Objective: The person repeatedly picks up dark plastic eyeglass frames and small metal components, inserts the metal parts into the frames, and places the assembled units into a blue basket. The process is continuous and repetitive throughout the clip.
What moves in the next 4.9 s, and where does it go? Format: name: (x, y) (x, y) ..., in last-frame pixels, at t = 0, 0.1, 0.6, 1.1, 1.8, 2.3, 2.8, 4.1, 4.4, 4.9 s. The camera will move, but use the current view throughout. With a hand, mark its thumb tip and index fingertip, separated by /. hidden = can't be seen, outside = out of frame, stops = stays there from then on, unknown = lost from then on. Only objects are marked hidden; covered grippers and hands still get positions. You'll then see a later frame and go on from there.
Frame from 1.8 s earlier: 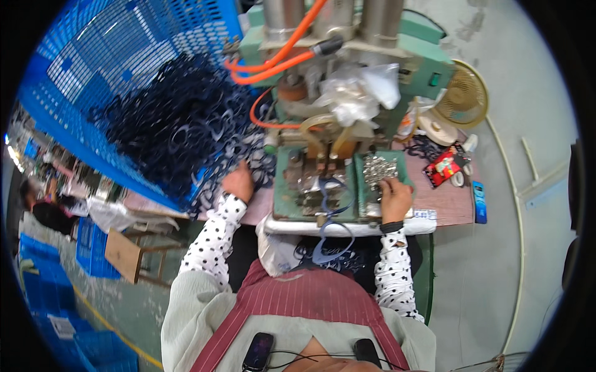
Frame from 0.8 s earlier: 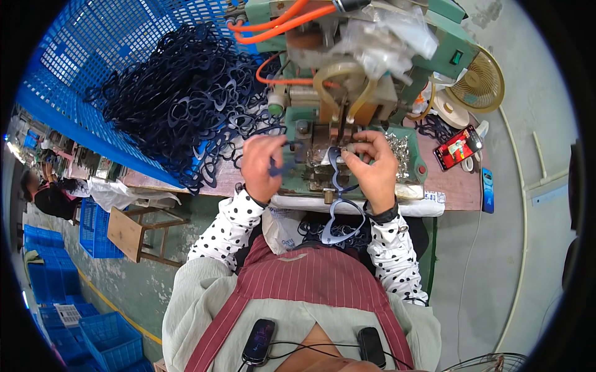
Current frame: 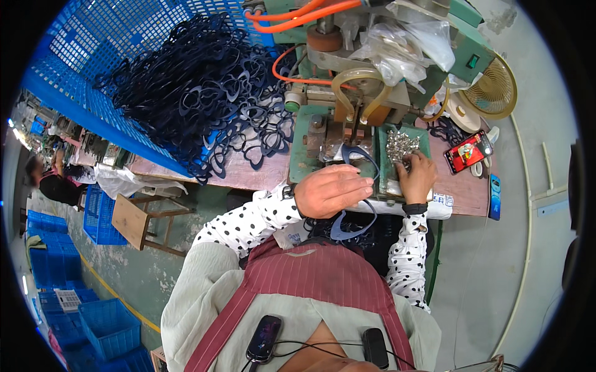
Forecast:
navy heart-shaped eyeglass frame: (356, 193) (356, 193) (356, 192) (356, 192) (362, 212) hidden hidden hidden hidden hidden
navy heart-shaped eyeglass frame: hidden hidden hidden (272, 129) (338, 191) (356, 192) (356, 192) (363, 199) (358, 231) hidden
navy heart-shaped eyeglass frame: hidden hidden hidden hidden hidden hidden hidden (339, 190) (340, 199) (355, 192)
left hand: (355, 201)/(369, 189) (355, 202)/(370, 190) (288, 124)/(280, 118) (274, 126)/(271, 121) (350, 199)/(367, 190) (353, 201)/(373, 199) (351, 201)/(371, 199) (351, 191)/(366, 185) (349, 209)/(363, 205) (352, 201)/(373, 200)
right hand: (403, 165)/(409, 157) (405, 163)/(411, 158) (409, 157)/(413, 157) (414, 156)/(418, 154) (358, 145)/(371, 131) (415, 154)/(425, 147) (411, 159)/(413, 159) (362, 154)/(372, 138) (353, 144)/(368, 128) (411, 159)/(420, 152)

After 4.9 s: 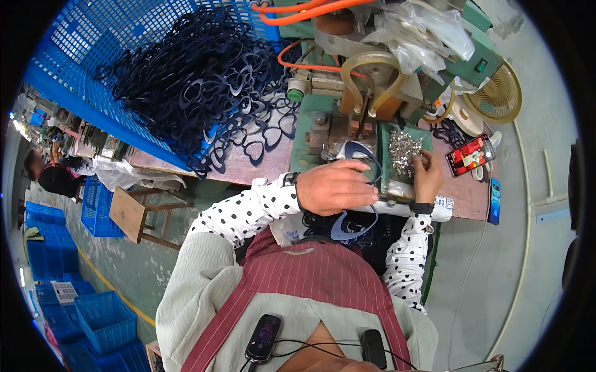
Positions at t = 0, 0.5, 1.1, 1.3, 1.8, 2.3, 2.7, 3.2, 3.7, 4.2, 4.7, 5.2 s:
navy heart-shaped eyeglass frame: hidden (214, 151) (217, 144) (224, 140) (249, 125) (329, 173) (326, 160) (359, 191) (356, 191) (356, 191) (356, 191) (354, 230)
navy heart-shaped eyeglass frame: hidden hidden hidden hidden hidden hidden hidden hidden hidden (266, 127) (297, 164) (336, 192)
left hand: (353, 200)/(375, 200) (327, 182)/(340, 178) (229, 153)/(235, 148) (242, 147)/(248, 139) (270, 109)/(265, 108) (329, 173)/(342, 162) (331, 160)/(340, 146) (357, 197)/(375, 187) (325, 183)/(331, 171) (283, 126)/(276, 120) (304, 158)/(307, 147) (347, 212)/(365, 208)
right hand: (413, 159)/(422, 152) (417, 158)/(419, 157) (416, 157)/(418, 153) (415, 155)/(417, 151) (370, 148)/(372, 137) (352, 142)/(374, 122) (357, 141)/(379, 120) (403, 157)/(413, 150) (409, 152)/(412, 150) (413, 159)/(415, 157) (384, 153)/(385, 143) (356, 143)/(376, 125)

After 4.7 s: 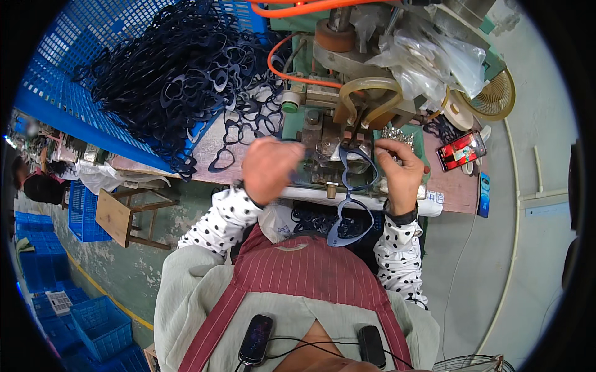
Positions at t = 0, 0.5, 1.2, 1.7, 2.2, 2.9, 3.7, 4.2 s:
navy heart-shaped eyeglass frame: (351, 194) (350, 235) hidden hidden hidden hidden hidden hidden
navy heart-shaped eyeglass frame: (289, 167) (332, 198) (353, 195) (352, 193) (352, 193) (352, 193) hidden hidden
navy heart-shaped eyeglass frame: (227, 146) (227, 146) (227, 146) (227, 146) (218, 141) (274, 147) (342, 200) (349, 195)
left hand: (295, 159)/(298, 148) (342, 216)/(361, 212) (344, 200)/(371, 199) (233, 170)/(223, 156) (223, 141)/(218, 137) (269, 144)/(273, 125) (344, 202)/(363, 191) (291, 194)/(300, 184)
right hand: (378, 152)/(378, 142) (350, 143)/(370, 124) (396, 159)/(404, 155) (409, 145)/(410, 143) (404, 150)/(406, 149) (355, 151)/(370, 132) (390, 161)/(400, 153) (408, 159)/(410, 155)

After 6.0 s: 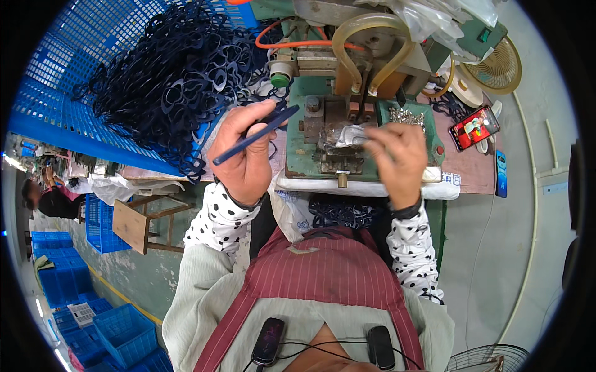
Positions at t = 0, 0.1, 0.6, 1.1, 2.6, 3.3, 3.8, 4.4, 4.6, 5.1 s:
navy heart-shaped eyeglass frame: (257, 135) (273, 141) (290, 70) (281, 69) (255, 144) (238, 156) (244, 158) (242, 158) (245, 149) (248, 155)
blue plastic basket: (343, 212) (343, 212) (343, 212) (343, 212) (359, 219) (352, 230) (362, 224) (348, 224) (360, 222) (351, 227)
left hand: (263, 126)/(265, 103) (276, 128)/(276, 107) (293, 81)/(296, 74) (284, 77)/(289, 73) (251, 145)/(250, 138) (243, 156)/(241, 152) (243, 158)/(245, 144) (241, 159)/(242, 149) (243, 155)/(245, 144) (244, 156)/(245, 146)
right hand: (374, 139)/(377, 124) (346, 151)/(347, 138) (385, 125)/(389, 118) (355, 128)/(374, 115) (358, 248)/(359, 247) (349, 246)/(351, 246) (357, 230)/(358, 229) (355, 229)/(356, 231) (357, 227)/(357, 229) (343, 232)/(343, 233)

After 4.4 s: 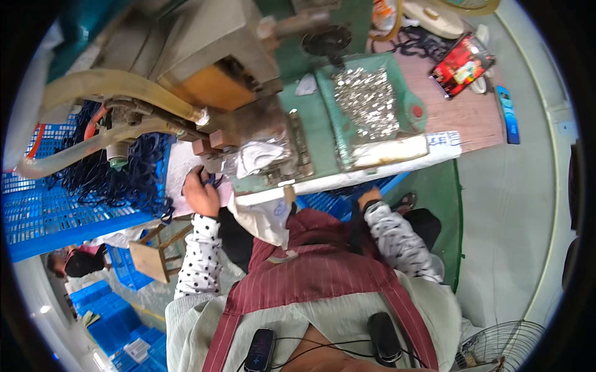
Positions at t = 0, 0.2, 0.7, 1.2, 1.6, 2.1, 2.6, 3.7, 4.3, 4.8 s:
navy heart-shaped eyeglass frame: (207, 177) (206, 168) (209, 173) (207, 173) (206, 170) (206, 170) (206, 171) (205, 177) (257, 235) (278, 216)
blue plastic basket: (349, 200) (364, 194) (354, 202) (360, 202) (359, 199) (358, 195) (348, 209) stops
left hand: (204, 180)/(201, 170) (204, 175)/(202, 164) (205, 176)/(203, 165) (204, 175)/(202, 164) (205, 170)/(203, 161) (208, 166)/(206, 159) (215, 167)/(211, 159) (219, 177)/(215, 165) (274, 220)/(288, 214) (308, 209)/(320, 197)
right hand: (358, 204)/(361, 205) (361, 200)/(362, 201) (347, 210)/(348, 210) (351, 219)/(352, 219) (352, 220)/(353, 219) (355, 220)/(352, 213) (351, 205)/(346, 197) (387, 100)/(388, 98) (379, 96)/(379, 92) (390, 100)/(390, 95)

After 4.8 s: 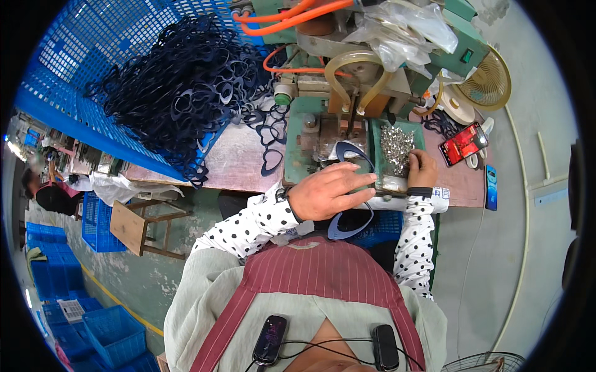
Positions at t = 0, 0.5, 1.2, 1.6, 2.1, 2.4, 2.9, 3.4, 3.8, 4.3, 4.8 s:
navy heart-shaped eyeglass frame: hidden hidden (240, 140) (258, 120) (290, 162) (351, 195) stops
navy heart-shaped eyeglass frame: hidden hidden hidden hidden hidden hidden hidden hidden (273, 130) (261, 143) (305, 173)
left hand: (355, 202)/(373, 191) (345, 204)/(359, 188) (255, 143)/(249, 140) (265, 123)/(266, 124) (293, 150)/(293, 136) (353, 206)/(369, 191) (356, 204)/(372, 190) (272, 105)/(265, 107) (266, 110)/(273, 125) (262, 127)/(258, 126) (310, 177)/(320, 158)
right hand: (411, 155)/(412, 152) (409, 156)/(411, 153) (400, 156)/(400, 151) (362, 153)/(370, 137) (348, 144)/(366, 124) (384, 139)/(399, 121) (403, 157)/(408, 152) (409, 153)/(412, 152) (408, 153)/(411, 151) (364, 153)/(363, 143) (348, 143)/(365, 126)

